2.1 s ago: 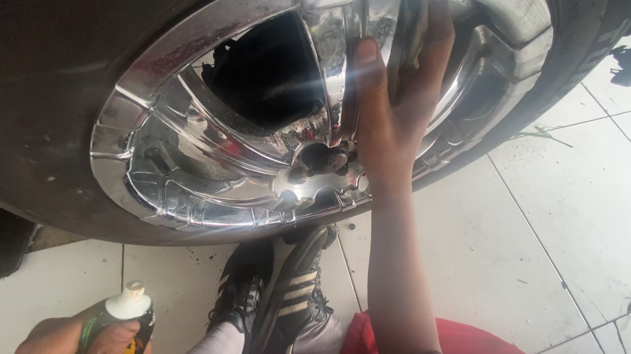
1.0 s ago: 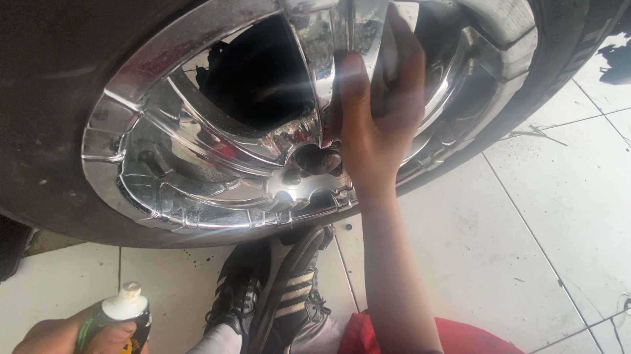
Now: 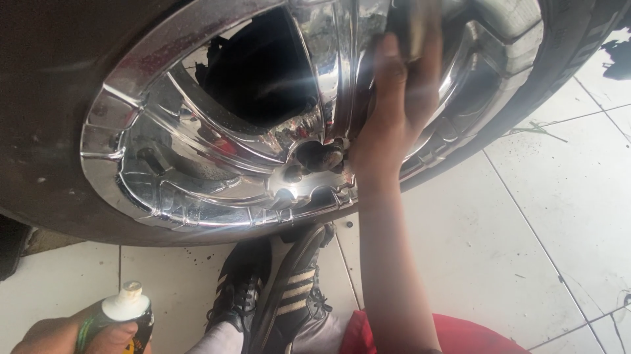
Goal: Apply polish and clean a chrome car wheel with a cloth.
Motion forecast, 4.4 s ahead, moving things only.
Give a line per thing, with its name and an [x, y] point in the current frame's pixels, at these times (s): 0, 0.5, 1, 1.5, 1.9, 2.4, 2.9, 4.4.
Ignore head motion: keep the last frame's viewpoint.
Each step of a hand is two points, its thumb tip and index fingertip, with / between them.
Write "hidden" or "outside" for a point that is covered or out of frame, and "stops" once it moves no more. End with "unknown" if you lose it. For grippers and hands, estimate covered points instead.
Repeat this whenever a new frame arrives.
green polish tube: [118, 326] [115, 329] [137, 324] [205, 324] [218, 301] [223, 307] [222, 311] [235, 314]
dirty olive cloth: [406, 31] [426, 32] [436, 36] [412, 82] [282, 284] [275, 323] [272, 334] [281, 339]
left hand: [123, 330]/[120, 302] [122, 333]/[118, 307] [144, 323]/[144, 302] [221, 330]/[231, 327] [230, 319]/[235, 318] [226, 317]/[234, 321] [226, 318]/[232, 318] [234, 334]/[246, 316]
right hand: [386, 56]/[412, 13] [402, 40]/[421, 1] [413, 42]/[393, 46] [394, 101]/[384, 69] [308, 291]/[290, 296] [265, 337]/[284, 265] [253, 342]/[275, 270] [262, 350]/[281, 275]

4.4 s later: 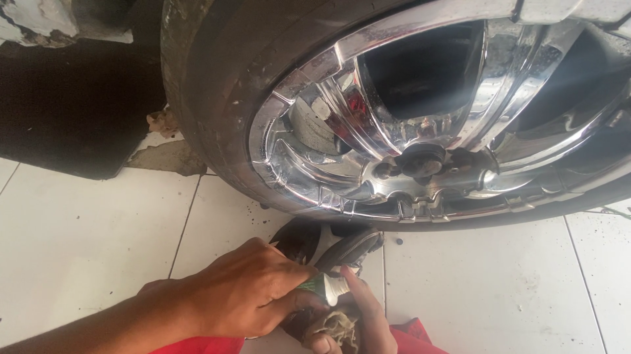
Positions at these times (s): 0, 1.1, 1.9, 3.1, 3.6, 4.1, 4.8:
green polish tube: [315, 288] [316, 250] [307, 262] [321, 307] [319, 307] [317, 304] [312, 311]
dirty olive cloth: [337, 328] [328, 312] [327, 312] [363, 331] [362, 329] [363, 320] [360, 323]
left hand: [311, 306]/[324, 294] [319, 287]/[322, 271] [321, 290]/[311, 288] [315, 325]/[311, 322] [313, 324]/[298, 335] [319, 311]/[299, 312] [316, 308]/[317, 299]
right hand: [319, 331]/[349, 271] [306, 293]/[304, 265] [294, 302]/[295, 287] [341, 316]/[376, 276] [337, 320]/[365, 286] [339, 306]/[363, 273] [325, 303]/[358, 278]

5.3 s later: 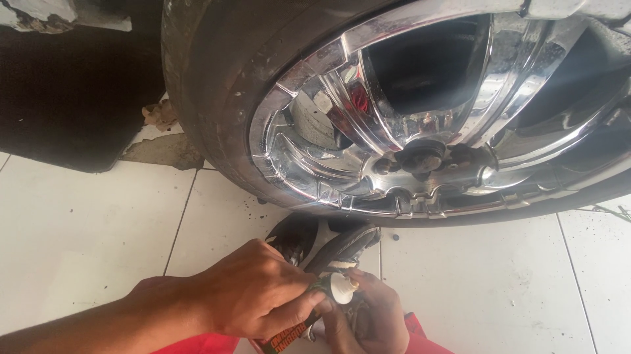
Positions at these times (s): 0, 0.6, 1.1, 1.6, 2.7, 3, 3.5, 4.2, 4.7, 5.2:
green polish tube: [308, 311] [302, 314] [287, 301] [236, 280] [245, 285] [252, 285] [253, 289] [257, 288] [254, 290] [246, 291]
dirty olive cloth: [359, 317] [354, 315] [359, 309] [536, 252] outside outside outside [618, 218] [596, 206] outside
left hand: [315, 299]/[300, 303] [312, 295]/[305, 299] [291, 290]/[285, 288] [225, 267]/[215, 273] [225, 289]/[230, 260] [228, 298]/[240, 262] [230, 291]/[230, 267] [238, 297]/[245, 265] [238, 294]/[240, 273] [229, 286]/[223, 272]
right hand: [323, 300]/[352, 276] [326, 298]/[356, 272] [364, 314]/[396, 246] [612, 184]/[615, 162] outside outside/[625, 65] outside outside outside outside

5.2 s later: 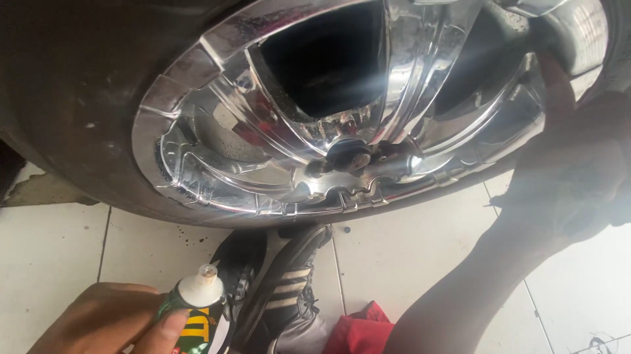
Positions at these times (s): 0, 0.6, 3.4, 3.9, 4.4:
green polish tube: [193, 321] [195, 318] hidden hidden [158, 299]
dirty olive cloth: [577, 202] [532, 175] [520, 63] [492, 61] [509, 62]
right hand: [546, 109]/[577, 126] [491, 123]/[531, 63] [564, 70]/[531, 37] [556, 38]/[519, 22] outside/[552, 66]

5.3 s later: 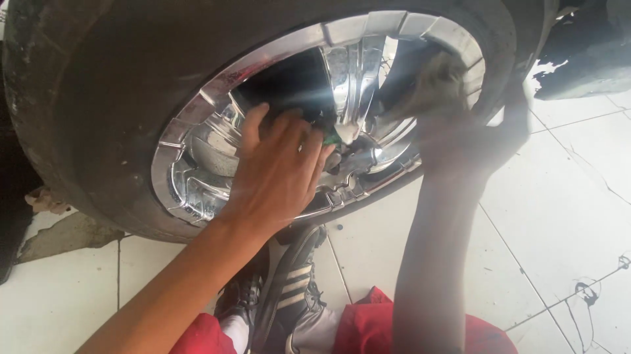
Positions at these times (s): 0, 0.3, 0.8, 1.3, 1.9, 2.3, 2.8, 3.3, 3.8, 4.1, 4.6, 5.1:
dirty olive cloth: [434, 87] [427, 89] [387, 80] [432, 80] [420, 82] [411, 82] [398, 87] [392, 87] [405, 83] [398, 83] stops
left hand: [329, 146]/[314, 137] [327, 150]/[307, 138] [324, 151]/[303, 141] [324, 152]/[303, 142] [325, 149]/[302, 140] [325, 151]/[301, 144] [326, 151]/[303, 142] [325, 151]/[303, 141] [323, 151]/[300, 142] stops
right hand: [509, 60]/[464, 41] [509, 77]/[447, 53] [501, 68]/[450, 40] [519, 72]/[481, 39] [497, 76]/[451, 53] [489, 78]/[467, 46] [479, 75]/[438, 55] [449, 59]/[438, 47] [437, 61]/[429, 47] [429, 50]/[418, 45] [428, 47]/[428, 51] [421, 53]/[408, 51]

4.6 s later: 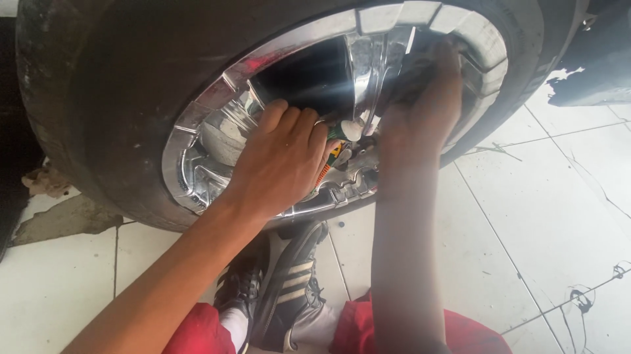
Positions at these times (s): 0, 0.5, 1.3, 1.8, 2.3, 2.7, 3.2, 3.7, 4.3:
dirty olive cloth: [412, 77] [417, 76] [413, 77] [426, 80] [411, 77] [405, 85] [450, 70] [412, 79] [481, 89]
right hand: [447, 43]/[446, 47] [440, 49]/[427, 47] [432, 53]/[427, 47] [443, 66]/[439, 53] [486, 42]/[455, 22] [503, 67]/[443, 34] [531, 100]/[486, 66] [475, 27]/[432, 16] [498, 85]/[483, 72]

